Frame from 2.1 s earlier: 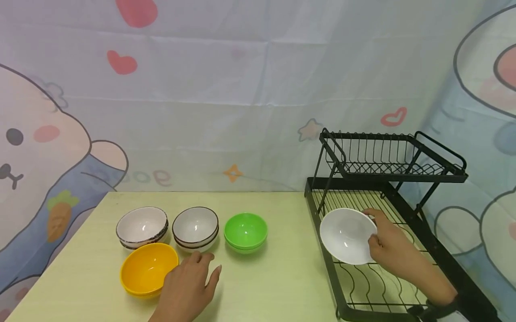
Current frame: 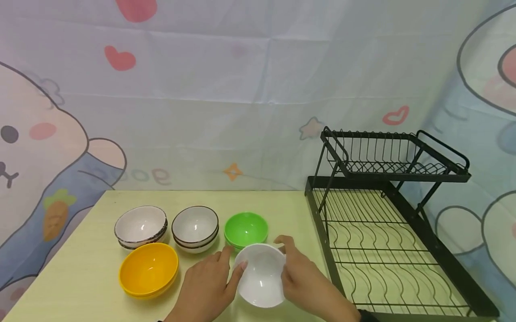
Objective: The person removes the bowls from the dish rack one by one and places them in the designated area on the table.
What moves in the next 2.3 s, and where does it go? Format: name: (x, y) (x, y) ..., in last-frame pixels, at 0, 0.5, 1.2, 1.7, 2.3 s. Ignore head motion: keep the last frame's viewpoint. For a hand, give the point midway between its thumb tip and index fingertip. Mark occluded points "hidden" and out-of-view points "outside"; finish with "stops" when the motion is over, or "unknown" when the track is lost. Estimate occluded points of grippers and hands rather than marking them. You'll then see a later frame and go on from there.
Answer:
white bowl: (261, 276) (251, 280) (239, 280) (229, 277) (225, 276)
left hand: (248, 250) (242, 254) (230, 254) (220, 256) (216, 257)
right hand: (284, 249) (273, 253) (264, 252) (269, 250) (274, 256)

